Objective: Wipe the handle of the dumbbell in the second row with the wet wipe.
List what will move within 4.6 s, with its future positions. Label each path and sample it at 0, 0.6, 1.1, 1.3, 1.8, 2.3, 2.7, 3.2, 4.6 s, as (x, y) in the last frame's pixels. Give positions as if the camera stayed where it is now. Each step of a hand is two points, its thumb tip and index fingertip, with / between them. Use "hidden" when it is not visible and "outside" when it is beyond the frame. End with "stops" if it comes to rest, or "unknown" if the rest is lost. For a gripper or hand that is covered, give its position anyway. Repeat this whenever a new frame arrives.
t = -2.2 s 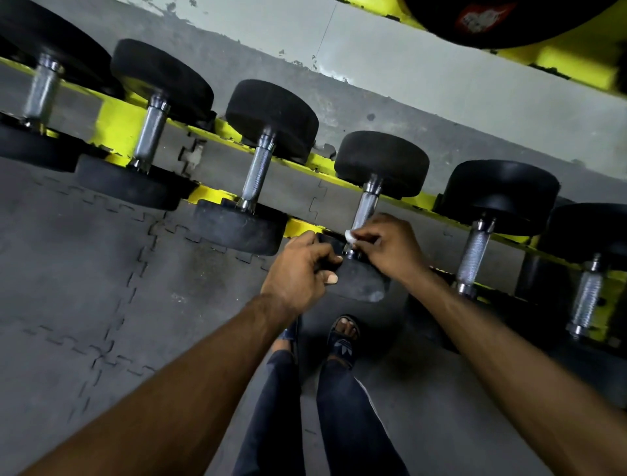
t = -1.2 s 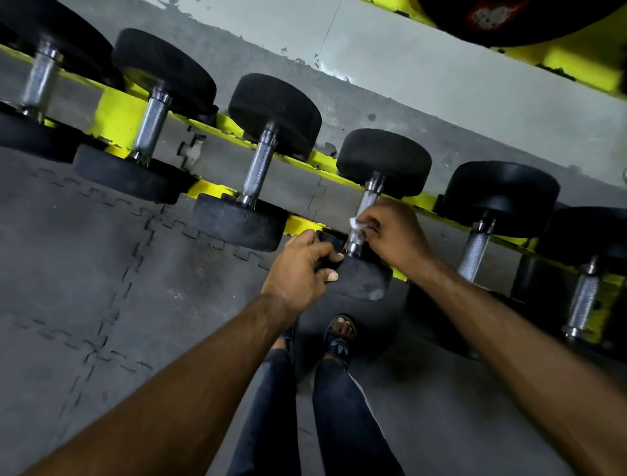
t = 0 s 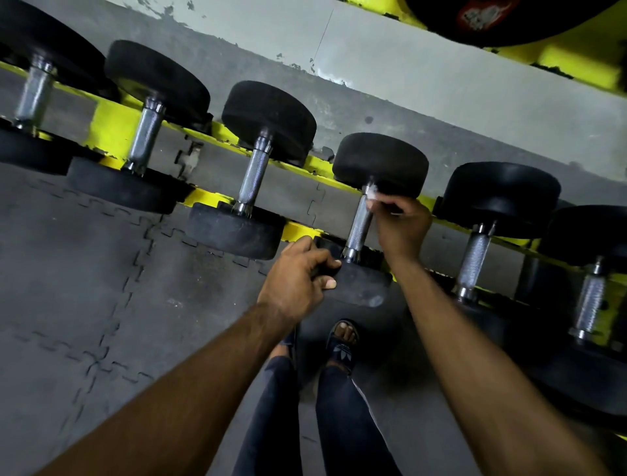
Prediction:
small crumpled white wet wipe: (371, 195) (362, 203) (355, 209) (352, 211) (356, 195) (370, 230) (368, 247) (377, 241) (349, 234)
left hand: (330, 278)/(335, 265) (328, 279)/(334, 266) (327, 279)/(334, 268) (327, 280)/(335, 269) (328, 279)/(333, 265) (358, 261)/(355, 231) (361, 250)/(362, 231) (352, 265)/(356, 244) (332, 279)/(335, 267)
right hand: (374, 200)/(375, 195) (367, 208)/(364, 211) (362, 221)/(357, 223) (370, 219)/(365, 222) (361, 198)/(359, 191) (381, 232)/(379, 230) (377, 252)/(383, 248) (379, 244)/(383, 239) (355, 240)/(360, 244)

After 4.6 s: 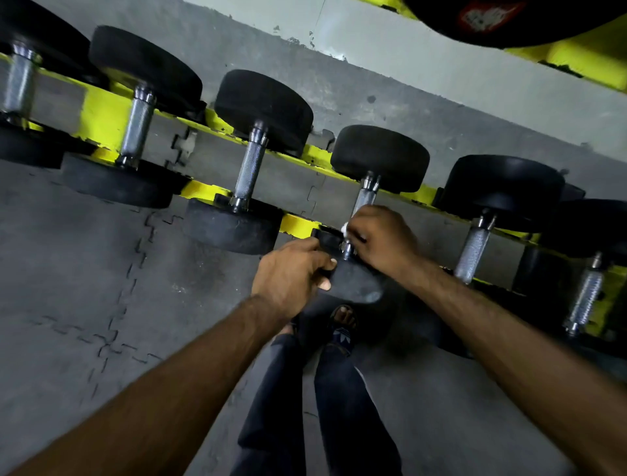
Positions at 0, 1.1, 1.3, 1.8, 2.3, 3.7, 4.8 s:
small crumpled white wet wipe: (346, 230) (364, 242) (366, 227) (371, 187) hidden (347, 223) hidden
right hand: (352, 235)/(357, 240) (368, 244)/(371, 238) (372, 204)/(365, 193) (371, 194)/(375, 187) (346, 231)/(345, 230) (365, 238)/(357, 229) (342, 242)/(348, 242)

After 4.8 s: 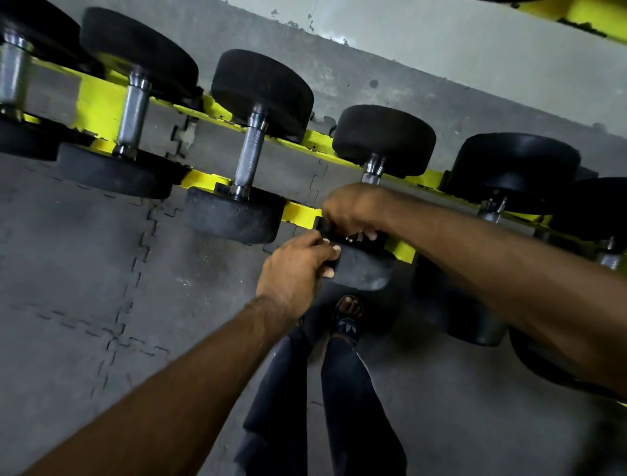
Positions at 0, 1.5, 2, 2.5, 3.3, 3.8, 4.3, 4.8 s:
small crumpled white wet wipe: hidden outside hidden hidden hidden outside (549, 288) (479, 275)
left hand: (322, 268)/(339, 250) outside unknown
right hand: (346, 228)/(352, 228) outside unknown

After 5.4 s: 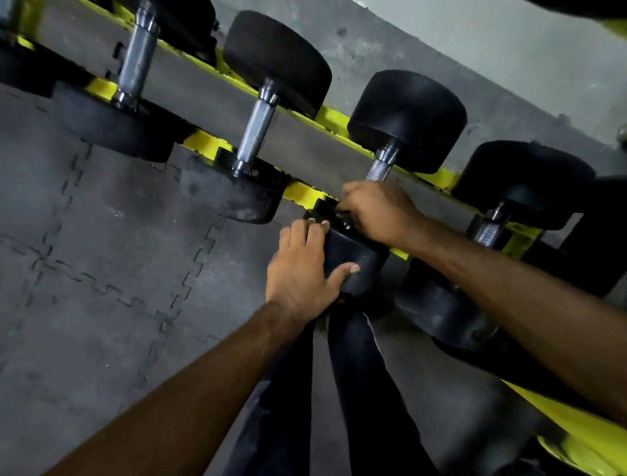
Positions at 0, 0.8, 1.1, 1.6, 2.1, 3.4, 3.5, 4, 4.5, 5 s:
small crumpled white wet wipe: (362, 214) (368, 200) (368, 218) (378, 204) (350, 206) (344, 212) (349, 206) (376, 171) (375, 183) (374, 195)
left hand: (356, 260)/(321, 225) (352, 263)/(334, 227) (353, 262)/(334, 229) (352, 263)/(333, 228) (352, 263)/(329, 235) stops
right hand: (353, 214)/(350, 217) (370, 204)/(375, 202) (362, 227)/(375, 215) (373, 208)/(381, 200) (352, 206)/(352, 205) (362, 225)/(350, 222) (363, 228)/(351, 222) (381, 175)/(380, 164) (352, 206)/(352, 208) (373, 202)/(376, 194)

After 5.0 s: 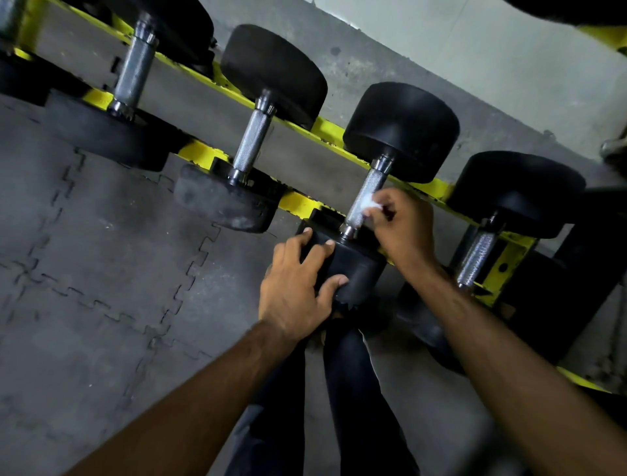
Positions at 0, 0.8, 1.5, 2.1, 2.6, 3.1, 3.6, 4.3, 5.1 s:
small crumpled white wet wipe: (370, 204) (371, 224) (375, 211) (378, 201) (388, 182) (352, 178) (366, 182) (386, 188) (358, 193)
right hand: (370, 211)/(372, 203) (368, 216)/(370, 205) (342, 215)/(341, 210) (378, 195)/(379, 192) (384, 178)/(384, 175) (363, 185)/(356, 176) (342, 213)/(347, 214) (387, 182)/(394, 174) (366, 200)/(357, 190)

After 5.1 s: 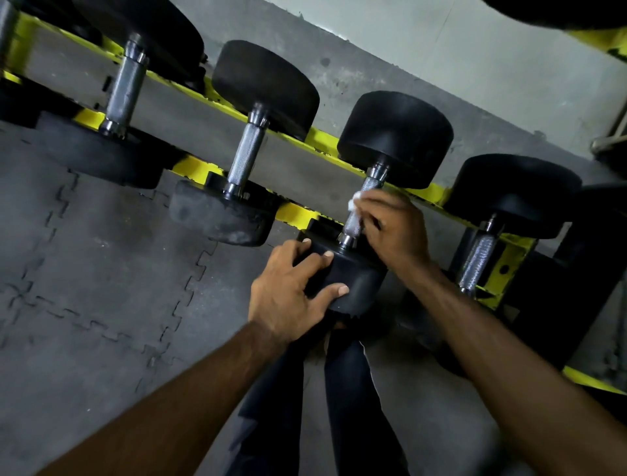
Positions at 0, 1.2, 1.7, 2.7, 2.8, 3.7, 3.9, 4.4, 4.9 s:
small crumpled white wet wipe: (355, 202) (362, 183) (362, 199) (361, 234) (350, 239) (418, 250) (477, 275) (475, 286) (472, 295)
left hand: (346, 284)/(328, 256) (345, 284)/(327, 257) (344, 284)/(328, 256) (342, 283)/(327, 257) (341, 283)/(326, 258) (357, 300)/(359, 268) (411, 320)/(414, 294) (465, 343)/(454, 300) (468, 343)/(450, 302)
right hand: (363, 208)/(354, 199) (378, 183)/(376, 177) (364, 194)/(357, 180) (359, 238)/(364, 233) (353, 243)/(353, 238) (418, 253)/(416, 244) (483, 276)/(477, 266) (445, 281)/(443, 276) (471, 294)/(472, 294)

